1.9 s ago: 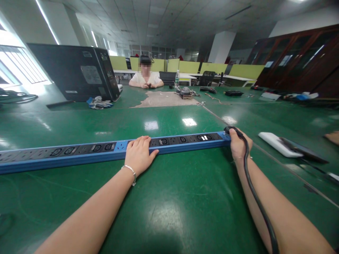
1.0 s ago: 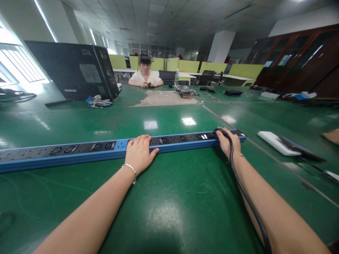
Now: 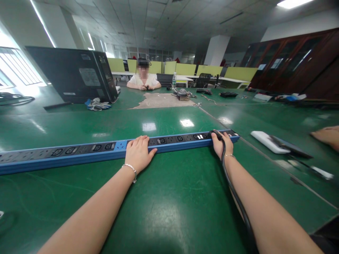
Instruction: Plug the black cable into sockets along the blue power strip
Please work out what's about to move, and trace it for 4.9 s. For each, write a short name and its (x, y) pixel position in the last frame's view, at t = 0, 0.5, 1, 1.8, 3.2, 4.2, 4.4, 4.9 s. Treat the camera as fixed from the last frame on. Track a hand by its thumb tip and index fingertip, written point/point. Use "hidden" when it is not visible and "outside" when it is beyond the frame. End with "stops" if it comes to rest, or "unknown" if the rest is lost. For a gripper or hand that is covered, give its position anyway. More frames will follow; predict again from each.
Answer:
black power cable with plug: (216, 133) (212, 130) (194, 134) (192, 134) (191, 135) (157, 137) (157, 137) (153, 138)
left hand: (155, 148)/(151, 138) (156, 148)/(151, 138) (156, 149)/(150, 138) (156, 148)/(151, 138) (156, 148)/(151, 138) (155, 147)/(149, 136) (153, 146)/(149, 136) (149, 142)/(148, 130)
right hand: (213, 134)/(214, 132) (214, 130)/(213, 129) (194, 132)/(194, 132) (191, 133)/(191, 133) (190, 136)/(191, 134) (155, 137)/(155, 136) (155, 137)/(154, 137) (150, 138)/(153, 136)

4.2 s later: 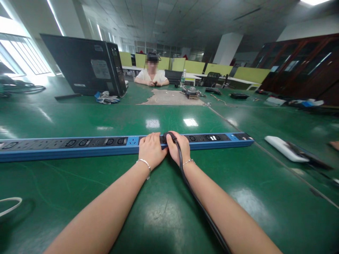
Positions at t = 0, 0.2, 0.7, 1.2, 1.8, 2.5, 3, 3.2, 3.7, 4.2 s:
black power cable with plug: (169, 135) (169, 135) (165, 136) (166, 138) (166, 142) (166, 142) (140, 125) (125, 132) (128, 136) (129, 141)
left hand: (166, 145)/(160, 134) (165, 144)/(160, 133) (161, 139)/(160, 128) (160, 139)/(157, 126) (164, 145)/(167, 134) (163, 140)/(168, 135) (145, 125)/(144, 120) (131, 134)/(131, 128) (134, 140)/(133, 133) (135, 142)/(134, 136)
right hand: (168, 135)/(167, 134) (168, 135)/(166, 135) (162, 135)/(165, 134) (163, 137)/(166, 133) (168, 147)/(166, 135) (168, 145)/(167, 135) (168, 148)/(165, 137) stops

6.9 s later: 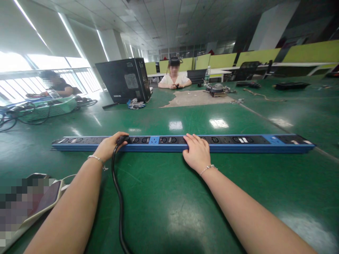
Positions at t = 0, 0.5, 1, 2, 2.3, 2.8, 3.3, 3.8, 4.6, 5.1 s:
black power cable with plug: (122, 140) (121, 140) (127, 140) (88, 136) (110, 133) (150, 136) (151, 139) (153, 141) (152, 141) (149, 143)
left hand: (128, 142)/(127, 136) (120, 133)/(121, 130) (129, 137)/(126, 139) (94, 134)/(90, 136) (112, 131)/(110, 135) (151, 133)/(148, 139) unknown

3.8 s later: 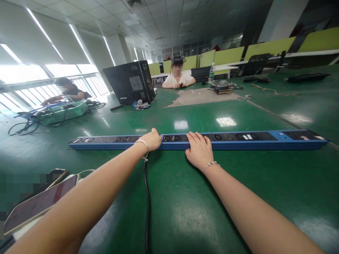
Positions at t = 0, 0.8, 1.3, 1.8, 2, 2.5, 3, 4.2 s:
black power cable with plug: (157, 140) (156, 139) (154, 142) (155, 141) (155, 140) (159, 134) (191, 133) (185, 137)
left hand: (161, 135)/(156, 136) (153, 141)/(158, 134) (153, 142)/(154, 133) (154, 143)/(155, 134) (154, 143)/(155, 135) (156, 144)/(156, 136) (160, 145)/(156, 136) (159, 145)/(155, 136)
right hand: (190, 147)/(187, 135) (163, 150)/(159, 136) (154, 141)/(153, 134) (156, 140)/(152, 134) (156, 140)/(153, 134) (156, 135)/(155, 129) (190, 132)/(186, 131) (183, 137)/(182, 132)

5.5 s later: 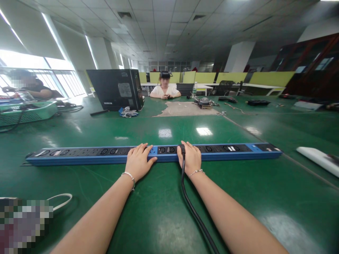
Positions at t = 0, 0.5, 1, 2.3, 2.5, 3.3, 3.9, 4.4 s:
black power cable with plug: (182, 148) (192, 141) hidden (222, 148) (242, 140) (246, 143) (249, 146) (250, 145)
right hand: (179, 147)/(180, 143) (192, 139)/(189, 135) unknown

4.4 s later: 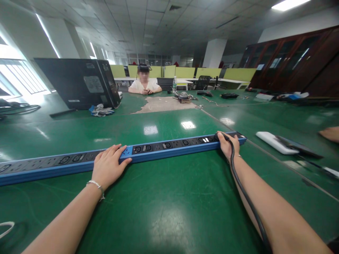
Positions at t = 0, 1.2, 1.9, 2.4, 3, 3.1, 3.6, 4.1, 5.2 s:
black power cable with plug: (220, 135) (228, 135) (227, 134) (223, 134) (221, 135) (221, 135) (221, 136) hidden (197, 138)
right hand: (220, 133)/(217, 133) (225, 135)/(225, 132) (226, 135)/(224, 133) (221, 133)/(220, 132) (218, 136)/(217, 133) stops

